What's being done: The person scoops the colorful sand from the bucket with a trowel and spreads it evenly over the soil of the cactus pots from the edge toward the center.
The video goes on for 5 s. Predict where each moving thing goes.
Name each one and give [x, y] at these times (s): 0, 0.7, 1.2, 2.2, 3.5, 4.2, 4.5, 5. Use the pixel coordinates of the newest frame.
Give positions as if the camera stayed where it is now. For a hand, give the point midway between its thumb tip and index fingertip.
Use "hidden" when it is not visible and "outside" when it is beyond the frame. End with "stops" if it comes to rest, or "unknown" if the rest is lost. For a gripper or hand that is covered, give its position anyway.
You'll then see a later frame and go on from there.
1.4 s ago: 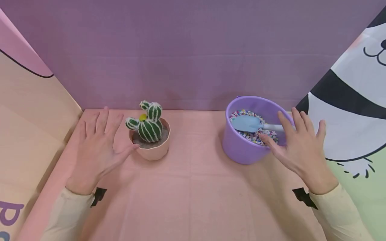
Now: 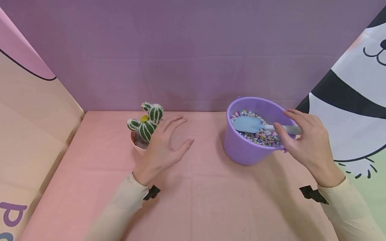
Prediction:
light blue trowel: [258, 126] [258, 126] [258, 126] [279, 131] [267, 129] [275, 126] stops
left hand: [197, 129] [220, 130] [235, 128] [241, 125] [241, 126] [242, 126] [241, 127] [239, 125]
right hand: [283, 120] [281, 124] [279, 128] [296, 130] [280, 129] [296, 130] stops

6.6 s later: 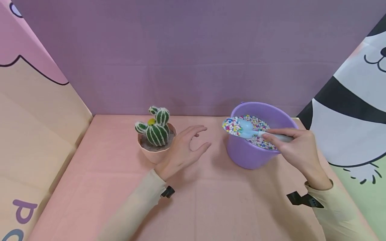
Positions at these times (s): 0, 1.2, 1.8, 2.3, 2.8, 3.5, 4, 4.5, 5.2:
light blue trowel: [250, 131] [223, 131] [209, 134] [196, 135] [191, 133] stops
left hand: [215, 135] [178, 144] [157, 143] [151, 140] [155, 138] [155, 139] [155, 141] [154, 137] [156, 141]
right hand: [270, 134] [241, 134] [227, 135] [214, 134] [208, 131] stops

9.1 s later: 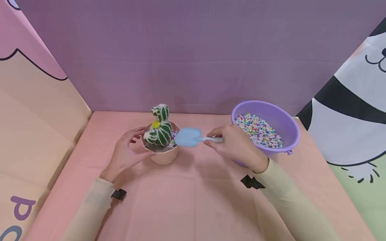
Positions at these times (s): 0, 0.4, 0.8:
light blue trowel: [198, 139] [205, 126] [217, 121]
left hand: [159, 139] [154, 133] [155, 128]
right hand: [213, 141] [222, 130] [232, 126]

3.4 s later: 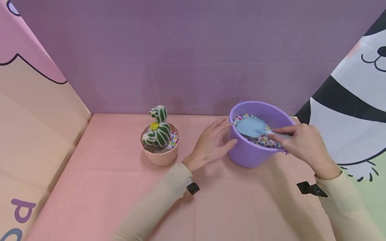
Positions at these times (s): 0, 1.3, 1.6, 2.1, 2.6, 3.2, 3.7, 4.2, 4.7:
light blue trowel: [261, 131] [256, 131] [263, 129] [268, 126] [268, 126] [268, 125] [262, 127] [255, 128] [247, 131]
left hand: [240, 132] [246, 132] [247, 132] [246, 133] [247, 132] [239, 132] [229, 135] [223, 142] [217, 143]
right hand: [275, 134] [269, 132] [278, 131] [287, 131] [287, 131] [287, 130] [279, 132] [272, 133] [265, 134]

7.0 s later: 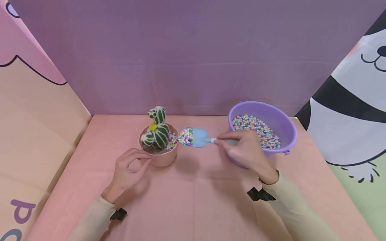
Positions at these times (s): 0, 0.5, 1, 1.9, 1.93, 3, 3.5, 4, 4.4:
light blue trowel: [204, 139] [196, 137] [192, 136] [192, 136] [192, 136] [193, 136] stops
left hand: [160, 157] [153, 145] [157, 147] [162, 152] [162, 152] [158, 150] [160, 149] [158, 148] [160, 153]
right hand: [223, 140] [212, 137] [206, 135] stops

